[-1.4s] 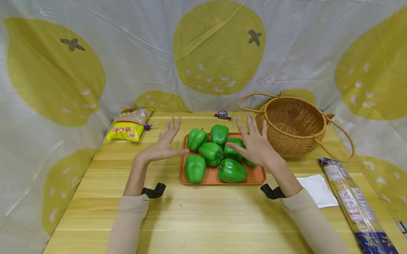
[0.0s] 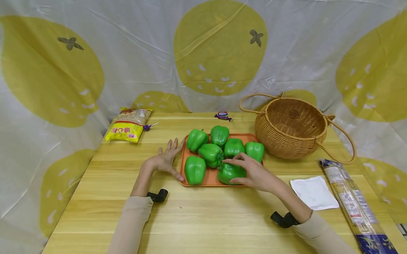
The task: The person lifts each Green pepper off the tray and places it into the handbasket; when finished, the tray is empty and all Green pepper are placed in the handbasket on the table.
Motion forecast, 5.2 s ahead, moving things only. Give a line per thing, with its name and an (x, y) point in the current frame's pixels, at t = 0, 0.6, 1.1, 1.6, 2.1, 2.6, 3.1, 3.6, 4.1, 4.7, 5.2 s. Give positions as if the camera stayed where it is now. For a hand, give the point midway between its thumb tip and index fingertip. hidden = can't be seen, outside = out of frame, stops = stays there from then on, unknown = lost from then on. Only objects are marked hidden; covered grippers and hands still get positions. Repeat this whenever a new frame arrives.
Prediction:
green bell pepper: (231, 173) (237, 168) (265, 123) (291, 104) (291, 115) (288, 117) (290, 128) stops
green bell pepper: (195, 170) (195, 170) (195, 170) (195, 170) (195, 170) (195, 170) (195, 170) (195, 170) (195, 170) (194, 171) (201, 162)
right hand: (223, 173) (230, 166) (266, 117) (294, 96) (292, 105) (287, 108) (289, 106) (241, 127) (185, 172) (184, 178) (193, 169)

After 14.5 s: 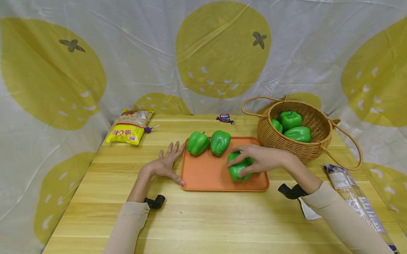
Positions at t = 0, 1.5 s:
green bell pepper: (240, 167) (299, 119)
right hand: (229, 173) (291, 115)

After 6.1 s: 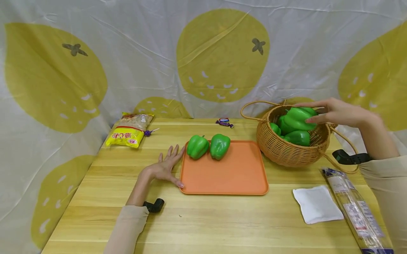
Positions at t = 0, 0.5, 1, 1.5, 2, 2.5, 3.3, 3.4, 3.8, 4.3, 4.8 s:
green bell pepper: (300, 119) (294, 125) (293, 130) stops
green bell pepper: (220, 146) (220, 146) (220, 146) (220, 146) (220, 146) (219, 147) (220, 149) (221, 149) (222, 152) (244, 145) (279, 122)
right hand: (297, 114) (290, 119) (287, 123) (252, 121) (216, 138) (210, 143) (211, 146) (212, 147) (213, 150) (237, 145) (274, 119)

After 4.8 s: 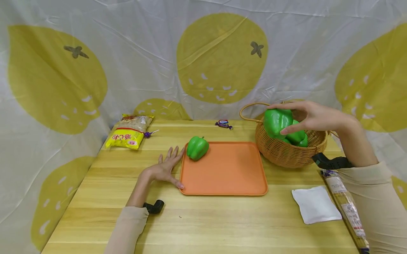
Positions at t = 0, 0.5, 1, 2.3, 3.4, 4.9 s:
green bell pepper: (278, 123) (307, 114) (313, 127) (308, 135) stops
right hand: (273, 120) (298, 111) (308, 120) (257, 118) (187, 152) (194, 155)

